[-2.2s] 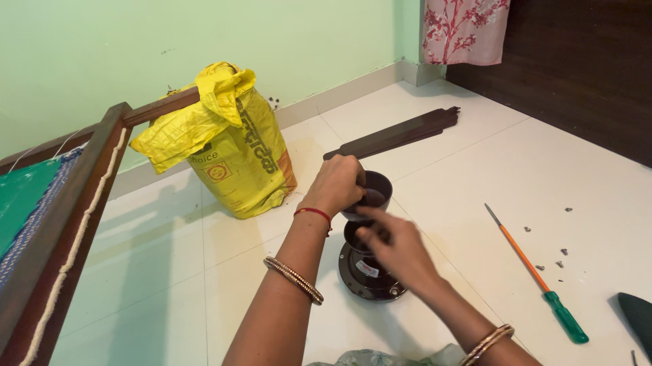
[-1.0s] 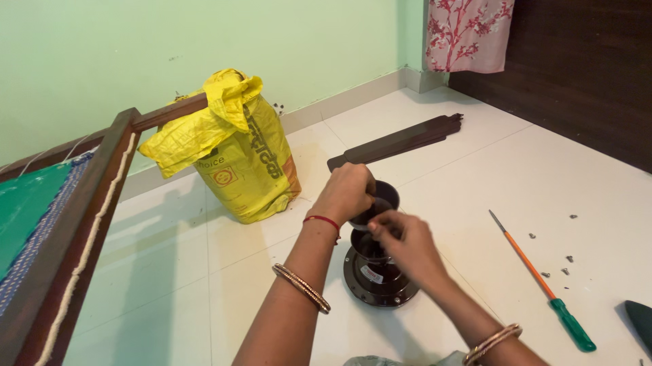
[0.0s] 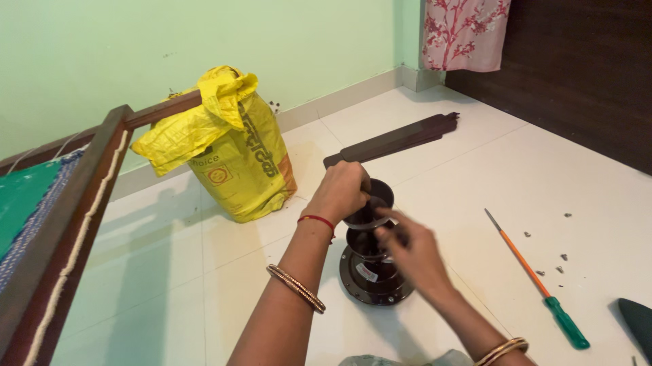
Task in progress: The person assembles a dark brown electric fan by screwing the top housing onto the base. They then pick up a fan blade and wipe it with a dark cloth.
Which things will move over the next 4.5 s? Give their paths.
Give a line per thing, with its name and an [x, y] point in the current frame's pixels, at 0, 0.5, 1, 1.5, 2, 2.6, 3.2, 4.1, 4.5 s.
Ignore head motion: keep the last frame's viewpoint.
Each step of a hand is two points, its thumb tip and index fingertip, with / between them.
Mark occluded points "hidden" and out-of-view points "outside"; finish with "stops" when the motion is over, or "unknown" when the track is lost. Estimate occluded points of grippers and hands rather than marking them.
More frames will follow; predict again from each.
right hand: [381, 228]/[380, 214] [396, 203]/[397, 201] [396, 190]/[402, 181] [390, 213]/[396, 221] [385, 181]/[390, 176] [381, 216]/[389, 223] [391, 184]/[393, 179] [397, 193]/[394, 187] [397, 205]/[398, 196]

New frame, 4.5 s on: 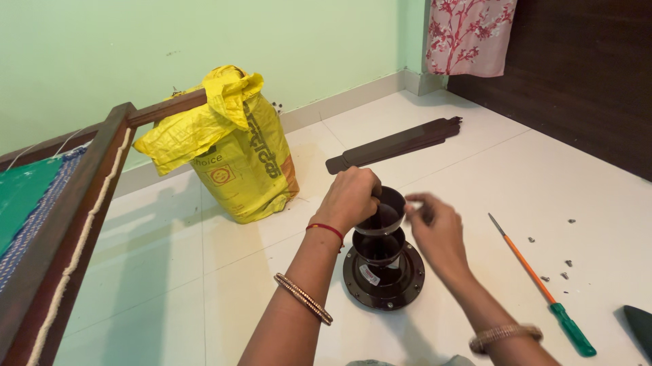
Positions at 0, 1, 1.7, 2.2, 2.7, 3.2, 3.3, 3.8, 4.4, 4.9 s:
right hand: [405, 208]/[405, 200] [399, 192]/[402, 187] [405, 209]/[412, 215] [403, 193]/[407, 190] [398, 222]/[404, 229] [395, 190]/[395, 183] [402, 197]/[402, 184] [403, 252]/[385, 229] [424, 236]/[400, 185] [410, 261]/[383, 232]

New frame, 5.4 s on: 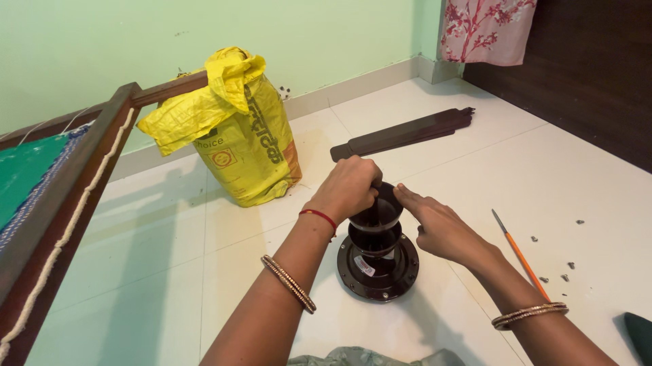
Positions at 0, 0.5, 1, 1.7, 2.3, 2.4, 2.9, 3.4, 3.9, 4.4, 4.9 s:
left hand: [371, 191]/[375, 186] [371, 188]/[375, 183] [372, 191]/[375, 185] [346, 189]/[343, 186] [347, 200]/[345, 195] [351, 209]/[346, 203] [355, 184]/[347, 179] [352, 201]/[344, 201] [354, 184]/[349, 176] [350, 208]/[352, 212] [356, 184]/[351, 179]
right hand: [432, 234]/[394, 185] [375, 236]/[371, 224] [397, 197]/[398, 192] [374, 185]/[371, 181] [367, 187]/[365, 184] stops

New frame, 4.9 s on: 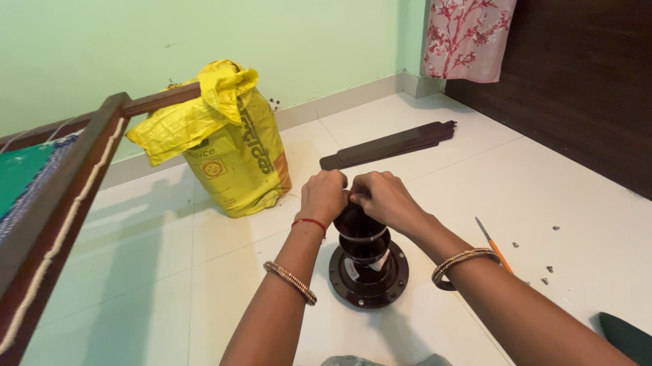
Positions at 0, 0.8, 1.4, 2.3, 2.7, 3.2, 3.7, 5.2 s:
left hand: [346, 196]/[341, 191] [347, 225]/[344, 225] [340, 203]/[339, 199] [350, 196]/[344, 192] [337, 212]/[330, 212] [340, 196]/[332, 190] [337, 210]/[335, 200] [348, 196]/[343, 193]

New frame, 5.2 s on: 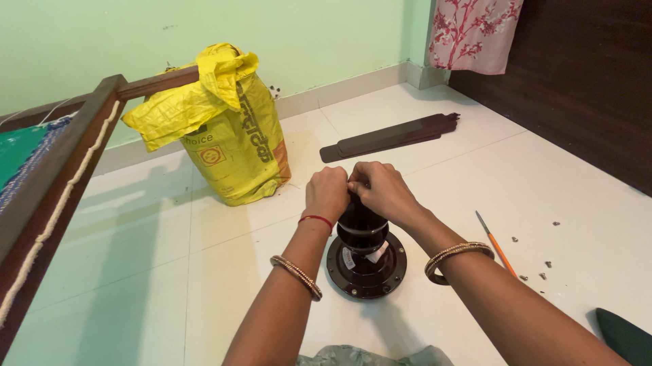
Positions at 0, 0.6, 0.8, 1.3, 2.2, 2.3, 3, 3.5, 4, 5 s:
dark brown cup-shaped fan housing: [363, 213] [361, 212] [361, 211] [361, 214] [361, 214] [363, 216] [365, 220] [379, 218] [379, 218] hidden
left hand: [345, 188]/[341, 185] [339, 199]/[335, 193] [342, 197]/[336, 190] [347, 219]/[341, 219] [336, 211]/[333, 209] [341, 219]/[339, 215] [332, 210]/[323, 202] [350, 184]/[343, 178] [459, 126]/[452, 119] [471, 131]/[472, 120]
right hand: [353, 185]/[355, 184] [352, 186]/[354, 184] [352, 185]/[355, 185] [351, 185]/[352, 184] [355, 185]/[358, 185] [355, 186]/[357, 185] [359, 187]/[361, 184] [449, 216]/[449, 208] outside [571, 190]/[572, 175]

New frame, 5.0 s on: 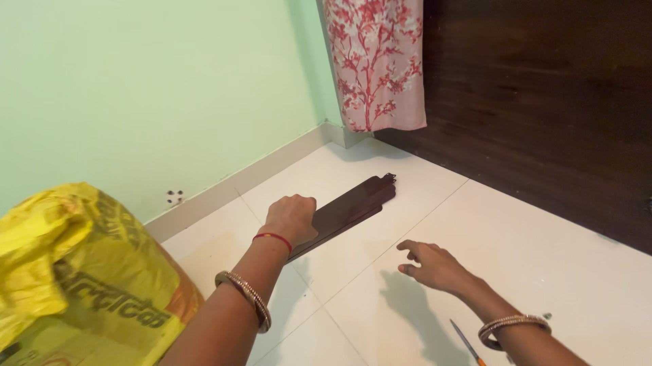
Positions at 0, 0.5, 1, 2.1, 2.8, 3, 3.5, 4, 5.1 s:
dark brown fan blade: [324, 218] [311, 225] [318, 233] [359, 268] [351, 272] [354, 273] [357, 259] [348, 252] outside
stack of dark brown fan blades: [334, 228] [334, 228] [332, 241] [363, 275] [360, 283] stops
left hand: [306, 231]/[306, 220] [325, 237]/[312, 218] [334, 246]/[320, 219] [360, 290]/[365, 257] [355, 280]/[363, 269] [357, 283]/[362, 268] [354, 260]/[357, 255] [351, 245]/[355, 244] outside/[272, 347]
right hand: [399, 267]/[401, 249] [397, 252]/[410, 233] [385, 248]/[405, 217] [444, 268]/[453, 260] [445, 277]/[449, 273] [445, 269]/[450, 268] [444, 230]/[440, 236] [454, 317]/[447, 301] [495, 350]/[501, 255]

